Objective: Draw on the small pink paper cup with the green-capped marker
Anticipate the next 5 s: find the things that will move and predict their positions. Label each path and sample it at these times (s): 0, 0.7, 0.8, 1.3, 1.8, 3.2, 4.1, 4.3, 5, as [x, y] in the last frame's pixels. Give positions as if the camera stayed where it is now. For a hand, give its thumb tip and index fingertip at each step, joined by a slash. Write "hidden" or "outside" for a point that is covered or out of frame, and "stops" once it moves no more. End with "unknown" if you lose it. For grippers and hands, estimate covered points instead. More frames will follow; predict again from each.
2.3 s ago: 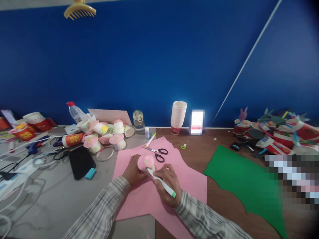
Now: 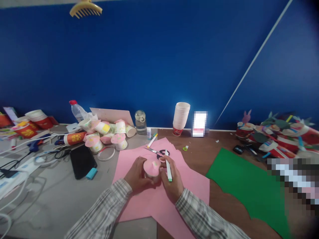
small pink paper cup: [152, 169] [149, 163] [149, 163] [151, 164] [148, 162] stops
white marker with green cap: [168, 167] [167, 169] [165, 170] [168, 167] [173, 173] [163, 177] stops
right hand: [162, 169]/[162, 156] [161, 172]/[161, 158] [159, 174]/[160, 159] [162, 171]/[162, 157] [168, 172]/[163, 163] [158, 176]/[154, 168] stops

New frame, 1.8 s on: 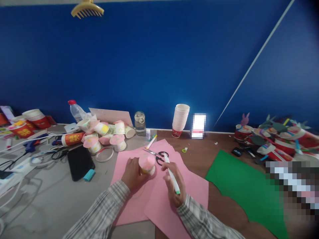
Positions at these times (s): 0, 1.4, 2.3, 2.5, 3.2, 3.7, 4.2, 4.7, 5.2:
white marker with green cap: [172, 175] [162, 179] [162, 179] [161, 179] [162, 179] [162, 181] stops
right hand: [167, 174]/[162, 165] [157, 178]/[154, 170] [157, 179]/[153, 169] [157, 178]/[153, 169] [157, 179]/[153, 170] [158, 180]/[153, 172] stops

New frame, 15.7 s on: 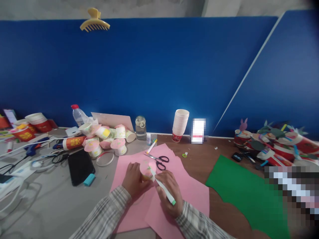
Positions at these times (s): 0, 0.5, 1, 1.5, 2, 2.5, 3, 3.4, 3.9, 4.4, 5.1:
white marker with green cap: [162, 187] [164, 189] [160, 193] [162, 192] [162, 193] [160, 192] [161, 192] [162, 192] [160, 191] [164, 192] [165, 192]

